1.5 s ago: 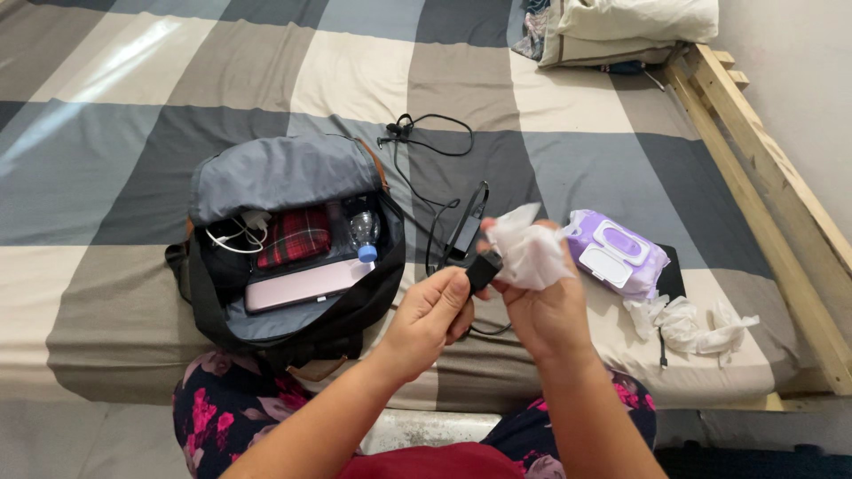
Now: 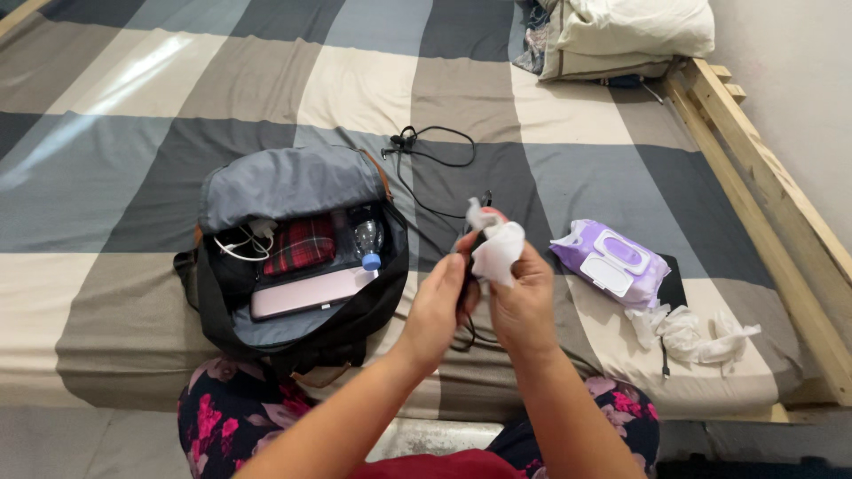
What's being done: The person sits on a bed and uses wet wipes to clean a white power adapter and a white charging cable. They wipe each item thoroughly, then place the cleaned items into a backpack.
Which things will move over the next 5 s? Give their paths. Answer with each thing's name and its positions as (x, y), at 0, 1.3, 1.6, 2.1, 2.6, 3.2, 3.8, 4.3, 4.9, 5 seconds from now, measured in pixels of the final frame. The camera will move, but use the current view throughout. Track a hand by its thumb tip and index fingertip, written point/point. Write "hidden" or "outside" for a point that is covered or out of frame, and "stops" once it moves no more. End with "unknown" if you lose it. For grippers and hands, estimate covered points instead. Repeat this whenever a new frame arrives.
black power adapter with cable: (470, 263) (483, 251) (495, 256) (466, 230) (487, 240) (460, 229) (409, 240) (432, 245) (407, 245) (420, 260)
white wet wipe: (497, 249) (503, 255) (526, 216) (511, 241) (478, 269) (505, 220) (437, 273) (448, 207) (429, 252) (437, 262)
left hand: (454, 258)/(482, 271) (461, 257)/(476, 296) (478, 262)/(499, 298) (475, 255)/(461, 252) (471, 267)/(467, 252) (460, 251)/(457, 245) (345, 186)/(363, 185) (390, 224)/(393, 210) (400, 250)/(412, 243) (411, 265)/(423, 244)
right hand: (481, 259)/(478, 225) (486, 284)/(473, 242) (521, 219)/(479, 222) (531, 239)/(506, 208) (471, 281)/(469, 252) (505, 237)/(488, 214) (450, 280)/(440, 283) (454, 223)/(451, 205) (428, 252)/(421, 264) (437, 263)/(423, 277)

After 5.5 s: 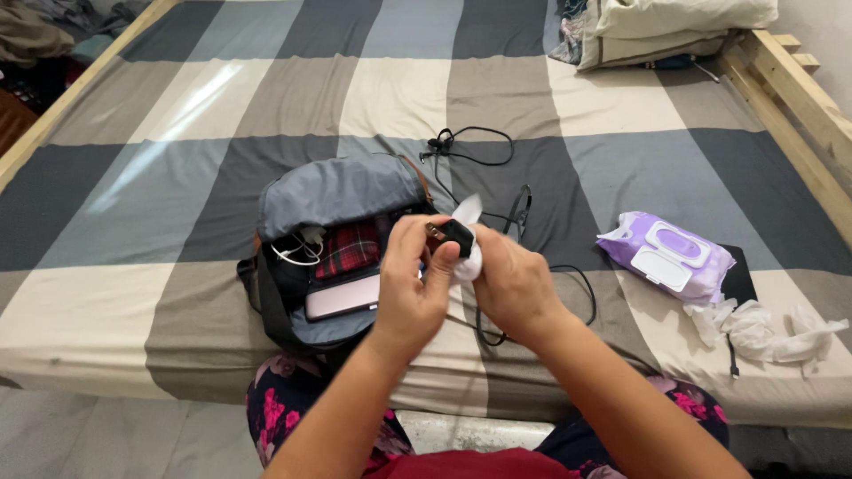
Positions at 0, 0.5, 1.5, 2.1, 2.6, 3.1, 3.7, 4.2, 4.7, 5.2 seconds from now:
black power adapter with cable: (457, 239) (466, 254) (460, 252) (458, 274) (435, 244) (410, 239) (386, 216) (472, 251) (505, 250) (500, 251)
white wet wipe: (467, 246) (477, 283) (496, 217) (482, 262) (481, 236) (434, 267) (418, 246) (509, 254) (699, 107) (628, 174)
left hand: (457, 244)/(448, 224) (457, 252)/(468, 235) (465, 268)/(452, 245) (467, 289)/(463, 265) (421, 239)/(432, 215) (375, 216)/(373, 201) (389, 227)/(379, 208) (281, 222)/(285, 218) (390, 240)/(393, 220) (496, 279)/(497, 273)
right hand: (476, 265)/(465, 244) (494, 269)/(479, 288) (572, 224)/(492, 209) (491, 285)/(482, 269) (493, 237)/(480, 222) (442, 266)/(441, 277) (427, 249)/(427, 259) (519, 256)/(522, 265) (714, 118)/(701, 129) (637, 182)/(618, 171)

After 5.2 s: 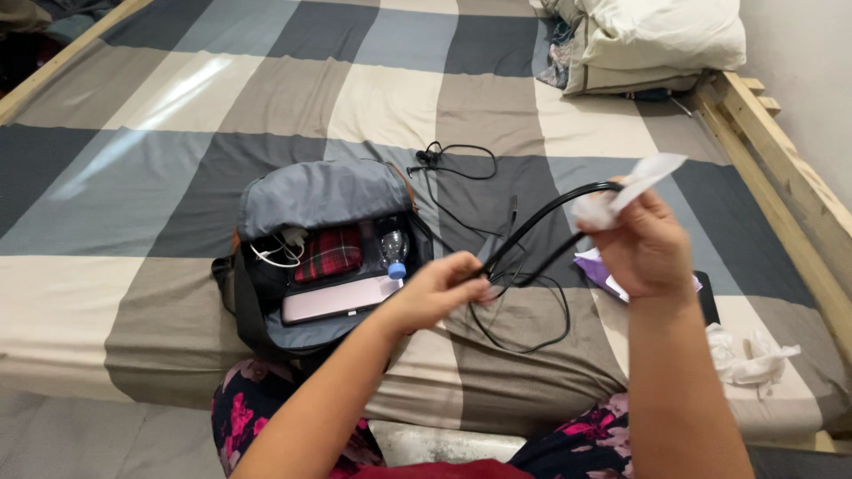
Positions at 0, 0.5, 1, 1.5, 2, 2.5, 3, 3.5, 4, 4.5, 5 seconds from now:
black power adapter with cable: (495, 259) (499, 293) (490, 265) (491, 277) (502, 259) (487, 294) (486, 275) (516, 281) (519, 294) (505, 287) (565, 284)
white wet wipe: (623, 193) (448, 277) (551, 264) (481, 238) (529, 277) (464, 262) (500, 263) (539, 238) (555, 229) (520, 258) (575, 218)
left hand: (489, 287)/(490, 282) (448, 282)/(444, 271) (359, 279)/(361, 274) (438, 246)/(446, 227) (369, 228)/(371, 236) (407, 236)/(404, 236) (460, 252)/(439, 206) (407, 206)/(394, 198) (420, 259)/(402, 218) (445, 223)/(441, 220) (401, 226)/(396, 226)
right hand: (632, 201)/(614, 190) (470, 272)/(470, 280) (548, 255)/(549, 275) (483, 228)/(473, 246) (531, 274)/(526, 293) (473, 259)/(474, 279) (503, 252)/(497, 272) (550, 236)/(542, 253) (560, 229)/(547, 237) (525, 251)/(523, 271) (584, 211)/(570, 218)

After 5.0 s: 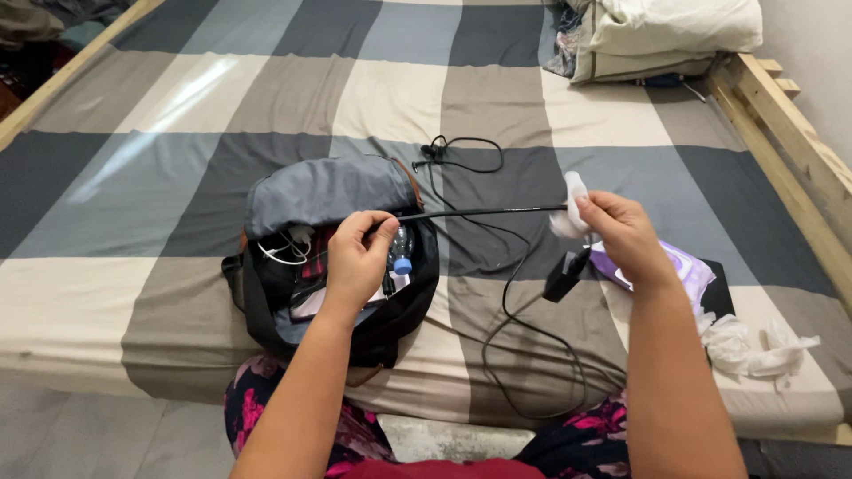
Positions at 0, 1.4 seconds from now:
black power adapter with cable: (562, 277) (500, 321)
white wet wipe: (572, 209) (513, 231)
left hand: (394, 223)/(390, 223) (375, 214)/(367, 217)
right hand: (581, 202)/(567, 209) (526, 231)/(509, 235)

